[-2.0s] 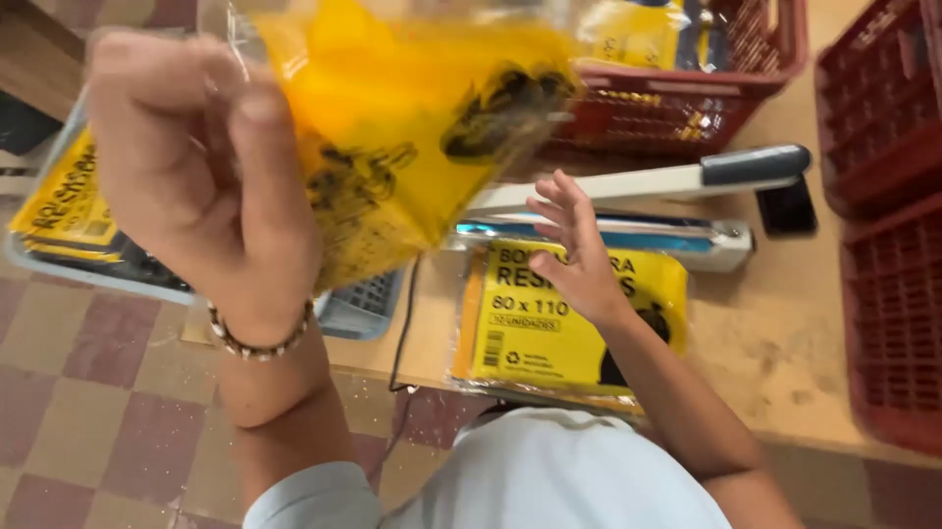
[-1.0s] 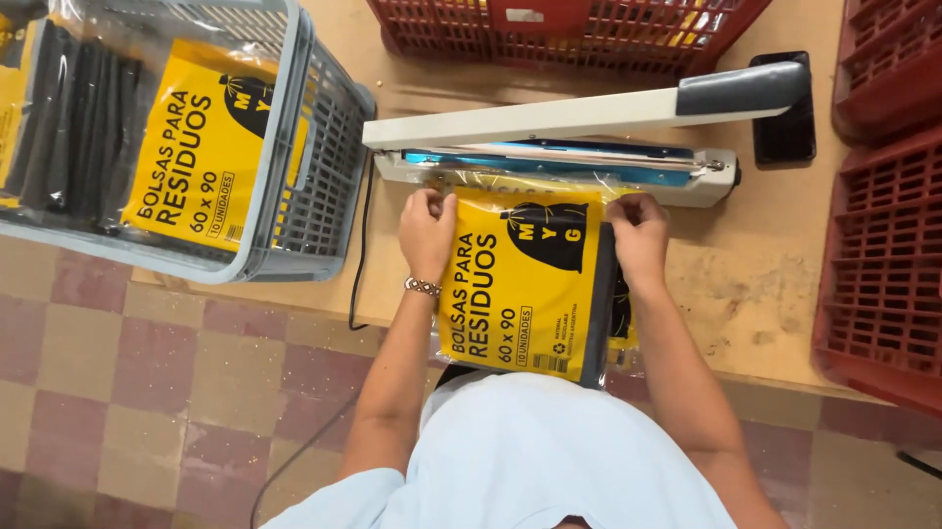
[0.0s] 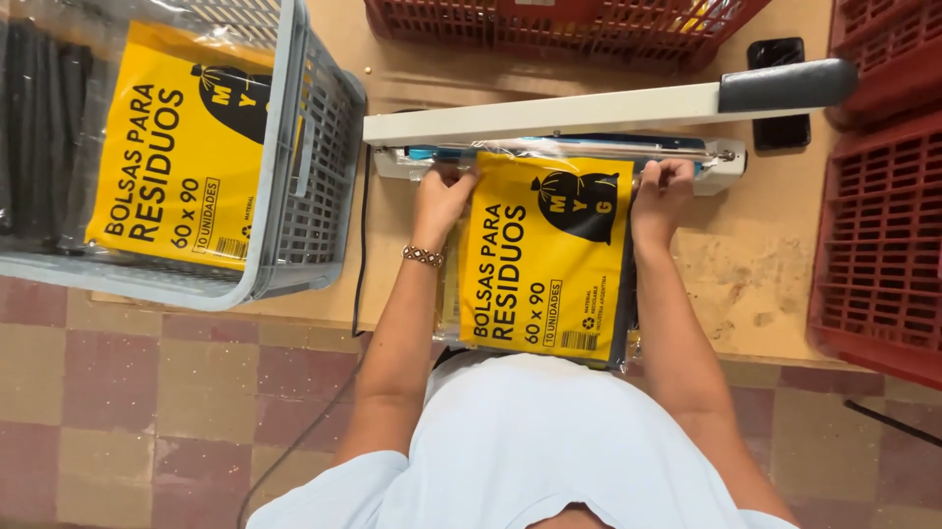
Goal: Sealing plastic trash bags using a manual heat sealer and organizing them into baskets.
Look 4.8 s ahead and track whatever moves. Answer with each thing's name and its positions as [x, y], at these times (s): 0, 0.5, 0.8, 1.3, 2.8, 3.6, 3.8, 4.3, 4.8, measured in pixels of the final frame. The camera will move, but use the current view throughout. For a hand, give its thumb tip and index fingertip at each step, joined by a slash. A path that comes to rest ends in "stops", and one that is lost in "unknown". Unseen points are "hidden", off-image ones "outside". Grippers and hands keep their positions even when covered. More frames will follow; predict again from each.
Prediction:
white manual heat sealer with lever: [567, 132] [567, 132] [567, 135] [557, 148] [557, 151] [571, 143] stops
yellow 60x90 trash bag pack: [548, 256] [544, 250] [546, 250] [540, 261] [544, 259] [588, 271] [697, 285] [728, 284] [728, 284]
yellow 60x90 trash bag pack: hidden hidden hidden hidden hidden [478, 253] [530, 272] [538, 274] [540, 260]
left hand: [476, 177]/[470, 179] [459, 164]/[461, 168] [455, 165]/[464, 173] [453, 176]/[457, 185] [517, 217]/[484, 229] [541, 251]/[548, 225] [530, 251]/[515, 237] [462, 216]/[444, 212] [458, 187]/[455, 191]
right hand: [657, 163]/[657, 168] [638, 158]/[642, 157] [615, 91]/[619, 110] [566, 109]/[600, 133] [572, 102]/[596, 126] [640, 273]/[657, 253] [740, 285]/[767, 272] [623, 216]/[636, 209] [623, 173]/[627, 171]

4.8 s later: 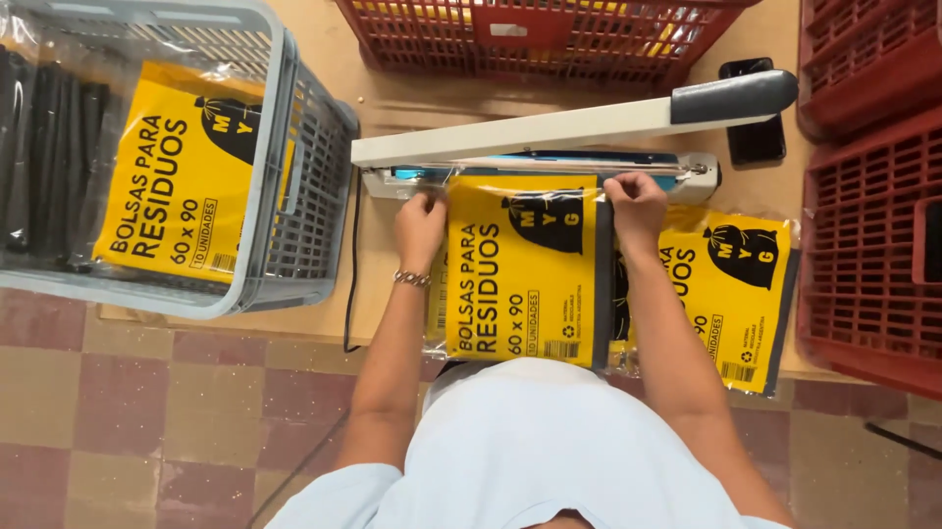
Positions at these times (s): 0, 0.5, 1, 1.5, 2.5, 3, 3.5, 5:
yellow 60x90 trash bag pack: [527, 270] [528, 259] [522, 268] [521, 250] [531, 264] [568, 267] [734, 293] [729, 289]
yellow 60x90 trash bag pack: [184, 172] [184, 172] [184, 172] [184, 172] [207, 179] [222, 150] [244, 109] [531, 260]
left hand: [446, 201]/[444, 206] [446, 177]/[450, 195] [443, 187]/[446, 199] [458, 211]/[440, 194] [123, 120]/[125, 126] unknown
right hand: [605, 184]/[609, 182] [532, 91]/[562, 96] [558, 112]/[583, 133] [561, 110]/[589, 137] [569, 211]/[598, 193] [621, 267]/[640, 263] [705, 250]/[755, 226] [550, 101]/[585, 101]

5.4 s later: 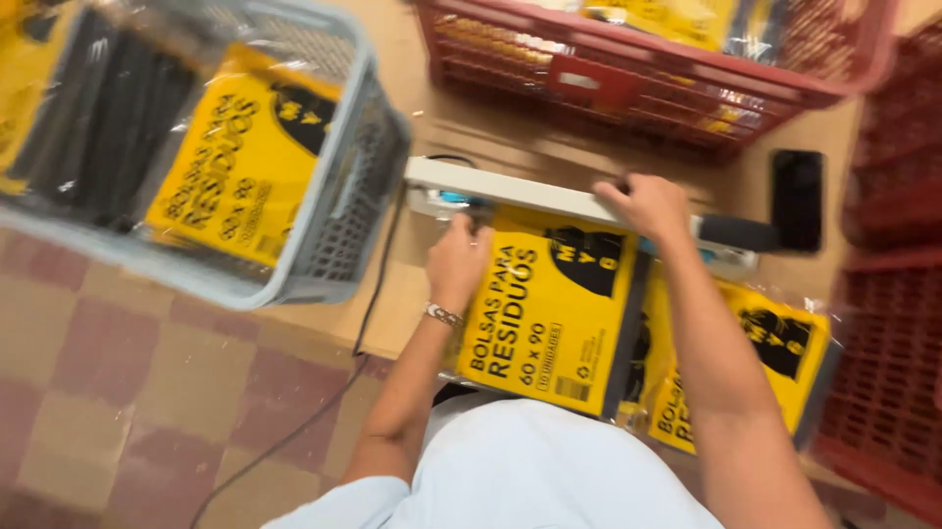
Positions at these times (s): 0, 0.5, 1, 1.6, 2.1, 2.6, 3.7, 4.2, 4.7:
white manual heat sealer with lever: [581, 210] [588, 205] [588, 207] [602, 192] [602, 192] [602, 192] [602, 192] [594, 193] [580, 199]
yellow 60x90 trash bag pack: [553, 310] [556, 307] [556, 307] [556, 310] [589, 309] [766, 373] stops
yellow 60x90 trash bag pack: [247, 159] [266, 154] [259, 160] [252, 150] [316, 185] [443, 253] [551, 294] stops
left hand: [484, 230]/[471, 235] [199, 79]/[189, 89] [204, 76]/[200, 79] [177, 50]/[179, 62] unknown
right hand: [594, 183]/[627, 203] [592, 179]/[619, 204] [595, 179]/[628, 205] [611, 267]/[648, 265] [641, 315]/[655, 323] [675, 378]/[738, 302] [647, 225]/[652, 240] [604, 152]/[631, 177] [599, 169]/[629, 201]

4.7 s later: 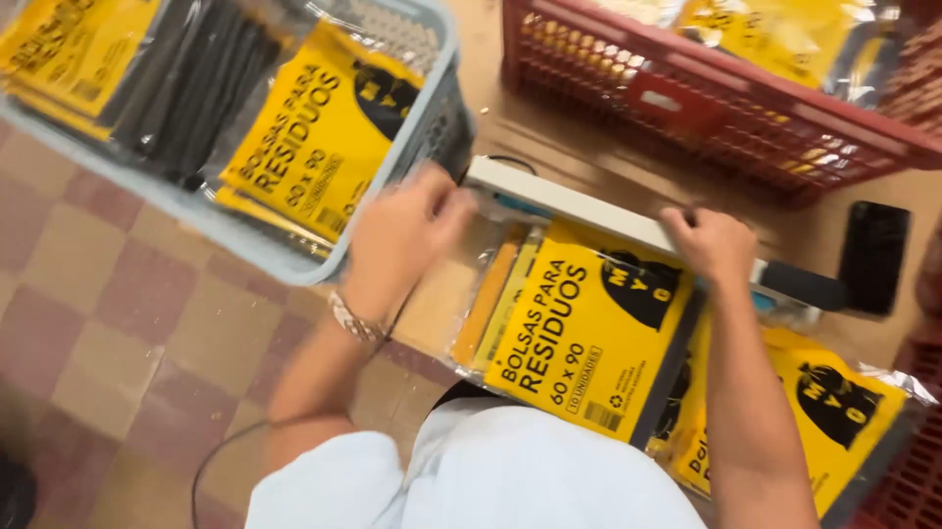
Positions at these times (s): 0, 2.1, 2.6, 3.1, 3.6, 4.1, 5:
white manual heat sealer with lever: [645, 238] outside outside outside [747, 264] [643, 232] [633, 227]
yellow 60x90 trash bag pack: [592, 332] [705, 393] [794, 435] stops
yellow 60x90 trash bag pack: [321, 132] [583, 328] [647, 406] [586, 328] [589, 323] [579, 329] [590, 329]
left hand: [465, 195]/[441, 208] [315, 287]/[307, 271] [560, 314]/[560, 325] [524, 240]/[522, 251] [528, 230]/[526, 246] [524, 232]/[523, 247] [253, 65]/[244, 88]
right hand: [666, 208]/[691, 244] [781, 415]/[806, 418] [698, 467]/[721, 401] [693, 279]/[683, 289] [691, 231]/[699, 250] [665, 204]/[684, 231] [675, 199]/[694, 242]

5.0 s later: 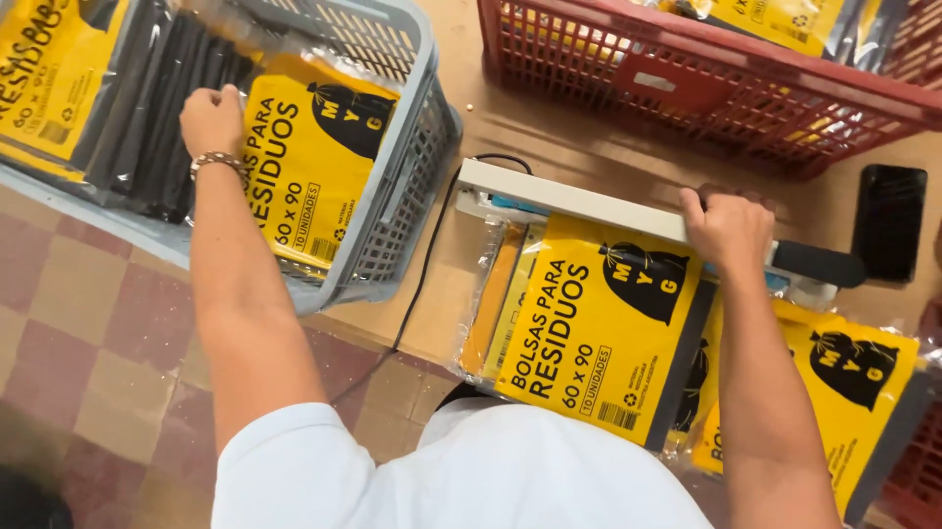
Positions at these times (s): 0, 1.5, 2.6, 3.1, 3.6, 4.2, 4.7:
white manual heat sealer with lever: [645, 223] [683, 232] [683, 232] [668, 228] [643, 232] [653, 230] [648, 222]
yellow 60x90 trash bag pack: [606, 329] [736, 374] [815, 409] stops
yellow 60x90 trash bag pack: [306, 165] [438, 263] [592, 322] [596, 322] [593, 334] [602, 333] [602, 333]
left hand: [229, 87]/[223, 111] [331, 265]/[328, 259] [524, 231]/[526, 246] [525, 227]/[529, 236] [528, 232]/[518, 242] [264, 102]/[257, 115] [269, 111]/[256, 120]
right hand: [687, 187]/[709, 230] [814, 378]/[845, 384] [709, 266]/[700, 276] [689, 185]/[706, 199] [660, 199]/[685, 212] [668, 193]/[693, 231] [668, 192]/[687, 211]

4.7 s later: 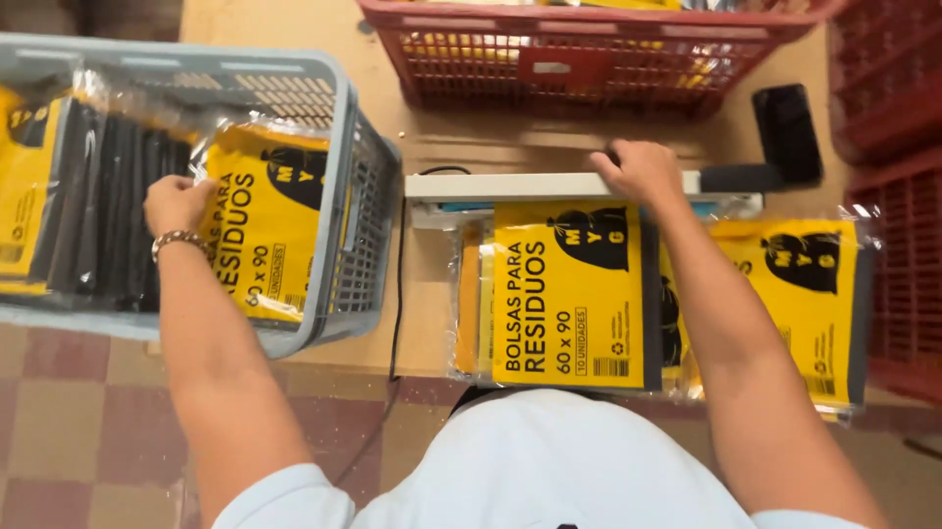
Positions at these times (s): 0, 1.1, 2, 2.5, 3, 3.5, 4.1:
yellow 60x90 trash bag pack: [574, 297] [588, 303] [782, 314] stops
yellow 60x90 trash bag pack: [265, 223] [245, 219] [547, 286] [577, 296] [567, 288] [567, 287] [564, 295]
left hand: [214, 185]/[203, 197] [169, 155]/[175, 164] [379, 357]/[373, 355] [494, 242]/[491, 254] [487, 225]/[486, 247] [475, 223]/[480, 249] [482, 231]/[481, 254]
right hand: [591, 157]/[614, 171] [647, 279]/[657, 270] [631, 314]/[662, 285] [637, 252]/[641, 254] [643, 221]/[643, 236] [601, 131]/[626, 138] [584, 156]/[614, 174]

